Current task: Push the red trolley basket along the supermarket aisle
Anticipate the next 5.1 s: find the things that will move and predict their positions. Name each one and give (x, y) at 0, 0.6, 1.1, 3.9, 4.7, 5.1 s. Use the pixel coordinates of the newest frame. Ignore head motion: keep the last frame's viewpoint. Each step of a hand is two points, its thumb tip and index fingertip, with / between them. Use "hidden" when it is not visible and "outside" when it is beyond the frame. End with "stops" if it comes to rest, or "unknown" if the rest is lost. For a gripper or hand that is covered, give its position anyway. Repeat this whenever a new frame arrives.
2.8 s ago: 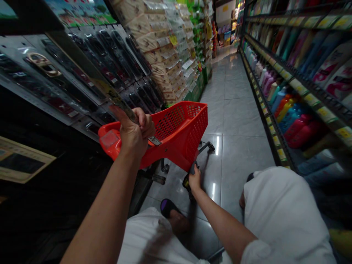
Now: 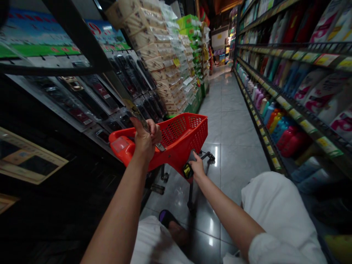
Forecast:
small red shopping trolley: (171, 143) (171, 144) (170, 143) (156, 165) (159, 161) (159, 161)
dark grey and yellow cleaning cloth: (189, 165) (192, 157) (187, 156) (82, 47) outside (105, 79)
left hand: (131, 112)/(151, 134) (129, 113)/(150, 135) (128, 114)/(151, 136) (142, 132)/(169, 136) (148, 127)/(171, 134) (146, 126)/(172, 134)
right hand: (189, 161)/(192, 150) (195, 167)/(188, 151) (189, 169)/(183, 152) (119, 91)/(65, 56) (64, 27)/outside (123, 104)/(101, 107)

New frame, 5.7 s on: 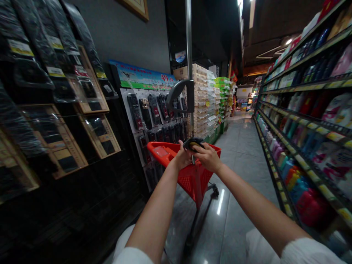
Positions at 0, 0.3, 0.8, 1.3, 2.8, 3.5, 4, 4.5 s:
small red shopping trolley: (190, 166) (189, 165) (189, 162) (191, 161) hidden (195, 157) stops
dark grey and yellow cleaning cloth: (193, 144) (197, 160) (200, 170) (201, 169) (198, 183) (197, 181) (201, 177) (199, 204)
left hand: (181, 141)/(200, 148) (181, 140)/(195, 149) (189, 164)/(194, 165) (186, 164)/(195, 163) unknown
right hand: (197, 154)/(187, 153) (202, 169)/(190, 168) (203, 177)/(196, 162) (201, 182)/(198, 164) (195, 191)/(202, 178) (197, 182)/(206, 174) (197, 180)/(204, 171) (203, 199)/(206, 192)

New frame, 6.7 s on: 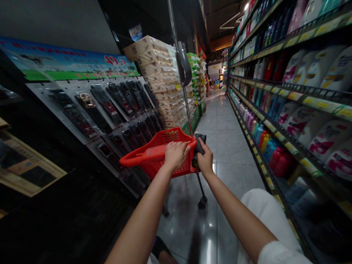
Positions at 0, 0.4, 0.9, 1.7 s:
small red shopping trolley: (167, 155) (172, 157) (174, 157) (175, 158)
dark grey and yellow cleaning cloth: (199, 147) (206, 147) (200, 148) (203, 142)
left hand: (189, 148)/(188, 145) (173, 157)/(171, 143) (178, 152)/(173, 143) (178, 142)/(179, 142)

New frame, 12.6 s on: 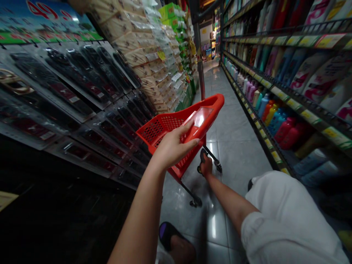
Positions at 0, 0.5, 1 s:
left hand: (200, 141)/(194, 121) (205, 138)/(199, 118) (211, 131)/(203, 113)

